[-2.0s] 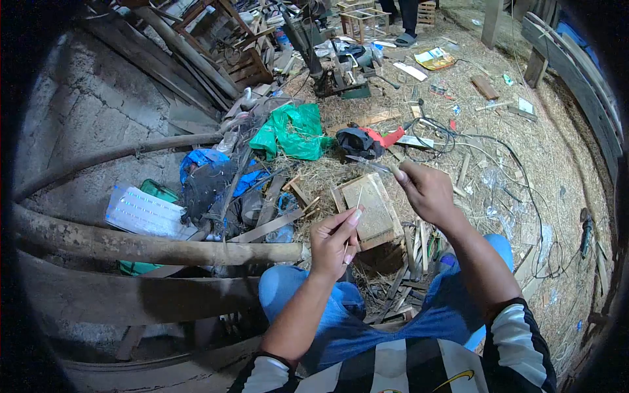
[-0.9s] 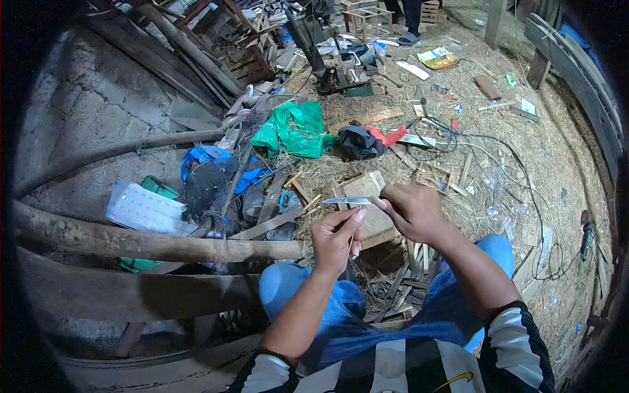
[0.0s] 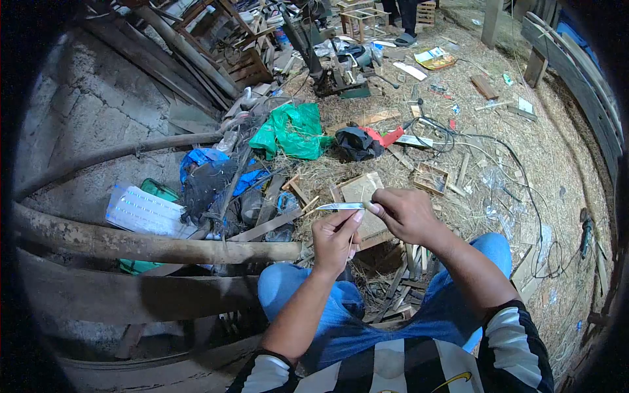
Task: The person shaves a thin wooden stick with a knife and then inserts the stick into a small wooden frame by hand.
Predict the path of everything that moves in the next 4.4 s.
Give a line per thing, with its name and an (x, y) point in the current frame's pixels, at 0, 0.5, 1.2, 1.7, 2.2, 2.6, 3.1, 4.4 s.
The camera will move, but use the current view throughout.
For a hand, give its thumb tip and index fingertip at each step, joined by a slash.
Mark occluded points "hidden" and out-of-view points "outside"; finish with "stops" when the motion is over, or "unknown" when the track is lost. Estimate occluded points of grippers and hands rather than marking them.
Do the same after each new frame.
small knife with dark handle: (358, 206) (359, 205) (363, 200) (370, 185) (375, 178) (359, 202) (359, 202) (376, 178)
right hand: (374, 209)/(379, 204) (374, 206)/(381, 202) (375, 204)/(384, 201) (382, 191)/(389, 190) (385, 187)/(391, 187) (372, 205)/(381, 203) (374, 205)/(382, 204) (385, 185)/(392, 186)

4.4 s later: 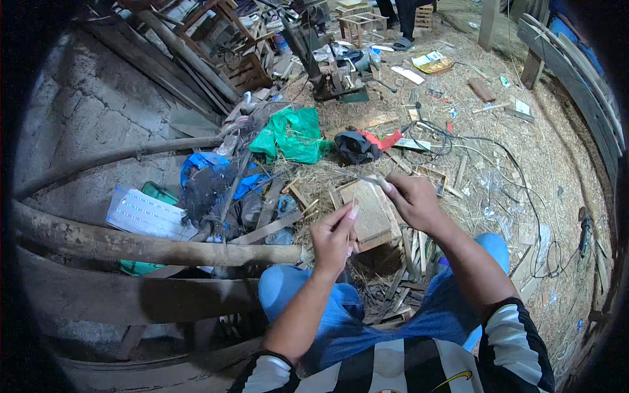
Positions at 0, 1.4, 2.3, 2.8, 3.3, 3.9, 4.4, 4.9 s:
small knife with dark handle: (374, 180) (370, 189) (361, 203) (363, 195) (365, 193) (372, 181) (371, 186) (361, 193)
right hand: (382, 186)/(389, 187) (380, 194)/(390, 193) (376, 206)/(380, 204) (377, 199)/(383, 197) (378, 197)/(386, 197) (383, 189)/(390, 189) (381, 192)/(388, 192) (375, 196)/(373, 214)

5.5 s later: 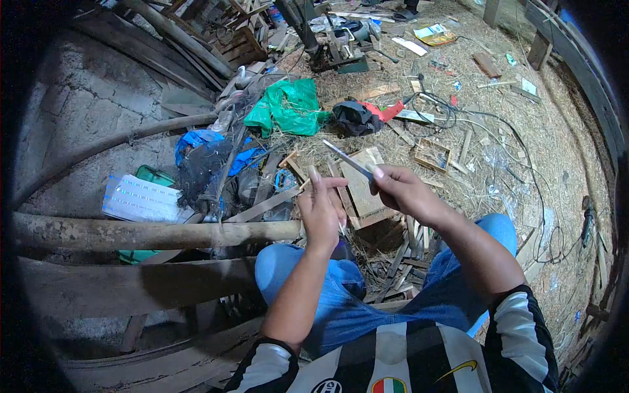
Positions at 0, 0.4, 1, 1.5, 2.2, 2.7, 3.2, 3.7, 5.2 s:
small knife with dark handle: (360, 168) (364, 169) (356, 173) (356, 178) (358, 179) (371, 161) (357, 180) (381, 165) (380, 153)
thin wooden stick: (332, 208) (349, 205) (344, 199) (346, 199) stops
left hand: (318, 173)/(339, 182) (346, 179)/(358, 177) (342, 179)/(353, 180) (344, 185)/(356, 186) (348, 186)/(360, 185) (347, 185)/(361, 187) (344, 184)/(360, 191) (350, 185)/(364, 194) (351, 191)/(354, 179)
right hand: (372, 170)/(374, 194) (376, 181)/(374, 166) (379, 188)/(367, 167) (377, 187)/(367, 174) (375, 187)/(367, 177) (385, 170)/(382, 159) (373, 189)/(367, 178) (374, 175)/(374, 163) (389, 164)/(398, 165)

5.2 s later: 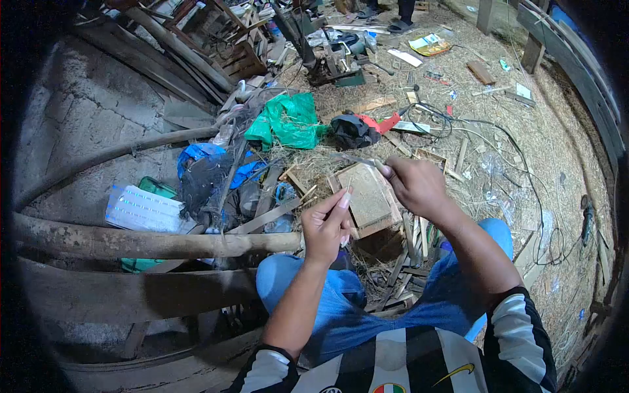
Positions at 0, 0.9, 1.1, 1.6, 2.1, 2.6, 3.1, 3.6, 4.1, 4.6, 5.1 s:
small knife with dark handle: (374, 164) (355, 190) (366, 170) (360, 184) (368, 162) (381, 150) (352, 192) (375, 159) (353, 190) (369, 176) (372, 164)
thin wooden stick: (346, 208) (345, 210) (346, 209) (346, 210) (356, 211) (364, 207) (349, 197) (349, 197) (348, 197) (342, 210) (325, 192)
left hand: (346, 201)/(350, 190) (347, 200)/(353, 185) (346, 200)/(352, 185) (344, 198)/(351, 184) (358, 203)/(368, 195) (362, 207)/(371, 200) (348, 199)/(355, 195) (349, 201)/(354, 190) (350, 200)/(354, 193) (340, 193)/(343, 191) (324, 189)/(328, 189)
right hand: (382, 174)/(392, 175) (369, 194)/(375, 191) (378, 176)/(388, 177) (372, 189)/(379, 185) (368, 183)/(370, 188) (375, 171)/(384, 180) (366, 198)/(377, 193) (384, 168)/(395, 169) (370, 194)/(377, 189) (362, 190)/(366, 196) (359, 189)/(365, 198)

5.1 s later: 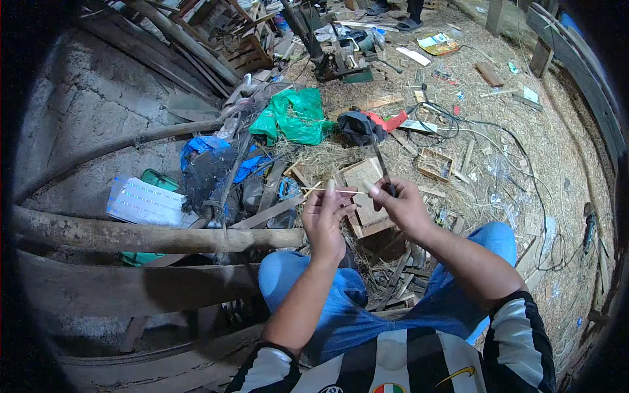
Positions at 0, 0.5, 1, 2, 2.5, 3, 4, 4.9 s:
small knife with dark handle: (381, 163) (397, 143) (358, 194) (366, 180) (362, 191) (361, 191) (377, 166) (379, 155)
thin wooden stick: (332, 191) (367, 196) (361, 180) (363, 179) (361, 180) stops
left hand: (331, 187)/(336, 188) (356, 203)/(363, 201) (355, 202)/(359, 199) (358, 199)/(360, 192) stops
right hand: (367, 189)/(372, 198) (389, 160)/(398, 175) (373, 200)/(382, 194) (382, 184)/(389, 181) (375, 194)/(385, 191) (375, 197)/(384, 193) (388, 168)/(397, 171) (390, 162)/(398, 165)

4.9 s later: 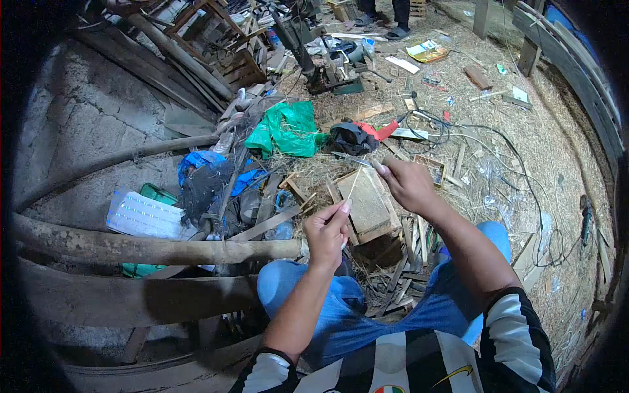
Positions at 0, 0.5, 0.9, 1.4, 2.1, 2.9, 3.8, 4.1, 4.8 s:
small knife with dark handle: (368, 163) (381, 143) (381, 161) (368, 171) (373, 156) (363, 171) (350, 199) (366, 170) (383, 153)
thin wooden stick: (351, 192) (352, 191) (366, 205) (354, 197) (351, 194) (349, 197) (347, 201) (350, 199) (366, 207)
left hand: (346, 206)/(348, 202) (346, 205)/(349, 202) (365, 212)/(365, 206) (355, 206)/(357, 200) (349, 205)/(350, 199) (346, 204)/(353, 200) (346, 204)/(354, 201) (347, 206)/(355, 203) (362, 212)/(371, 211)
right hand: (378, 170)/(387, 172) (388, 151)/(390, 160) (373, 171)/(382, 184) (375, 176)/(382, 182) (386, 165)/(396, 170) (373, 177)/(386, 182) (364, 203)/(373, 202) (377, 176)/(387, 181) (374, 173)/(378, 184)

